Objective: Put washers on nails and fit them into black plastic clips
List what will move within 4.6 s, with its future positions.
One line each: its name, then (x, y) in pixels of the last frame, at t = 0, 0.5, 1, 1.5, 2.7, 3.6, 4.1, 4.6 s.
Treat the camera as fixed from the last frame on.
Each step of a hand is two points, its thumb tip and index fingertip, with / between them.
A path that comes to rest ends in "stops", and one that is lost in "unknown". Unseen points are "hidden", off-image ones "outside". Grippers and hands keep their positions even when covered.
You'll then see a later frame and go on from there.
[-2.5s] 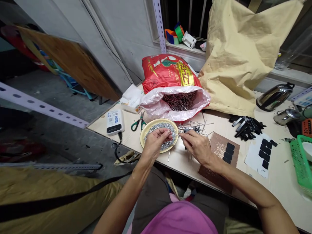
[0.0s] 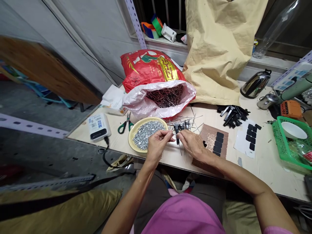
black plastic clip with nail: (177, 135) (177, 135) (196, 135) (229, 142) (227, 141) (208, 214) hidden hidden
left hand: (174, 132)/(171, 134) (174, 131)/(170, 133) (191, 133)/(189, 133) (207, 147)/(206, 139) (204, 150)/(208, 139) (187, 145)/(186, 141) (162, 138)/(162, 136) (154, 133)/(155, 134)
right hand: (176, 135)/(177, 136) (177, 137)/(179, 134) (202, 137)/(196, 134) (230, 143)/(226, 142) (226, 145)/(223, 147) (196, 190)/(195, 195) (184, 178)/(176, 177) unknown

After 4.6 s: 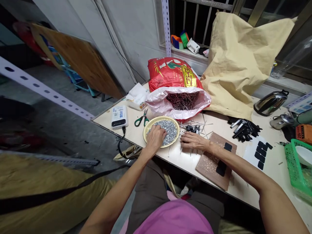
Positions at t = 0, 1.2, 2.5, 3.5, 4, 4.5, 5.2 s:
black plastic clip with nail: hidden (177, 130) (184, 132) (184, 134) (184, 135) (185, 134) (188, 133)
left hand: (165, 132)/(165, 134) (169, 126)/(168, 127) unknown

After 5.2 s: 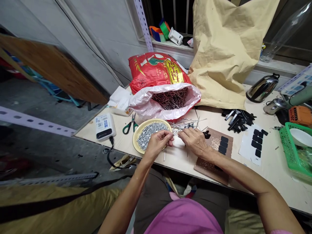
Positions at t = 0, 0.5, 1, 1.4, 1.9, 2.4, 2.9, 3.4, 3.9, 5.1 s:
black plastic clip with nail: (179, 134) (179, 134) (185, 133) (202, 138) (205, 144) (200, 144) (195, 142) (197, 139) (194, 144) (188, 139)
left hand: (176, 133)/(172, 137) (175, 133)/(172, 137) (182, 132)/(178, 131) (194, 133)/(194, 135) (198, 139)/(194, 140) (198, 136)/(193, 137) (196, 137)/(191, 139) (194, 135)/(189, 136) (192, 137)/(188, 138) (185, 137)/(182, 137)
right hand: (178, 135)/(180, 137) (179, 135)/(180, 136) (185, 136)/(184, 133) (205, 139)/(200, 139) (205, 144)/(202, 143) (201, 143)/(197, 145) (194, 142)/(192, 141) (197, 139)/(195, 140) (191, 140)/(193, 148) (187, 139)/(186, 141)

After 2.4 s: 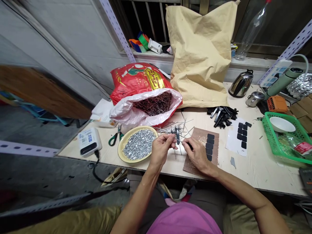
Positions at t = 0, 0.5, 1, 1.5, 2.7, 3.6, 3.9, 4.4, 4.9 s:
black plastic clip with nail: (184, 143) (180, 142) (181, 139) (178, 144) (172, 140) (175, 140) (178, 140) (181, 140) (184, 143)
left hand: (177, 135)/(175, 137) (177, 137)/(174, 139) (174, 135)/(172, 137) (173, 137)/(172, 139) (167, 138)/(165, 139) (170, 136)/(170, 138) (174, 137)/(173, 136) stops
right hand: (183, 142)/(181, 144) (178, 142)/(177, 142) (180, 139)/(180, 140) (174, 141)/(178, 148) (170, 140)/(171, 142) (174, 140)/(175, 145) (177, 140)/(178, 143) (179, 141)/(178, 142) (177, 143)/(178, 140)

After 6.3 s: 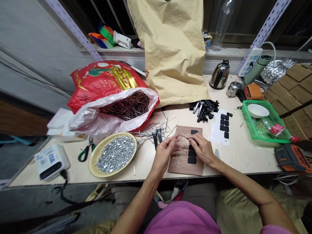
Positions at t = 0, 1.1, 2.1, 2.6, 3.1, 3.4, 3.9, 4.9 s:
black plastic clip with nail: (190, 139) (201, 140) (204, 134) (201, 146) (200, 132) (200, 151) (188, 207) hidden
black plastic clip with nail: (156, 140) (156, 140) (156, 140) (156, 140) (156, 140) (156, 140) (156, 140) (158, 149)
left hand: (175, 138)/(178, 135) (182, 147)/(181, 137) (182, 147)/(182, 137) (182, 147)/(182, 137) (182, 148)/(182, 137) (182, 147)/(182, 137) (152, 147)/(151, 147) (136, 148)/(140, 151)
right hand: (190, 139)/(187, 139) (203, 140)/(200, 139) (206, 133)/(204, 135) (201, 144)/(200, 147) (201, 131)/(200, 134) (200, 148)/(200, 153) (175, 191)/(178, 197) (149, 158)/(145, 162)

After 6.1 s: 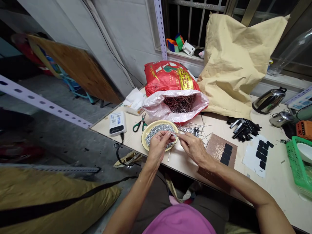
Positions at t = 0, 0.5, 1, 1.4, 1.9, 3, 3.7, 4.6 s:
black plastic clip with nail: (180, 136) (187, 139) (202, 147) (213, 151) (214, 155) (221, 156) (224, 158) (231, 151)
left hand: (172, 132)/(169, 133) (184, 137)/(179, 138) (204, 145)/(198, 147) (221, 152)/(212, 151) (228, 157)/(218, 155) (224, 155)/(215, 153) (229, 158)/(222, 156) (212, 157)/(215, 148)
right hand: (180, 140)/(173, 135) (189, 143)/(185, 143) (206, 152)/(201, 147) (222, 155)/(218, 156) (221, 158)/(220, 158) (231, 159)/(223, 154) (231, 161)/(228, 160) (236, 158)/(231, 161)

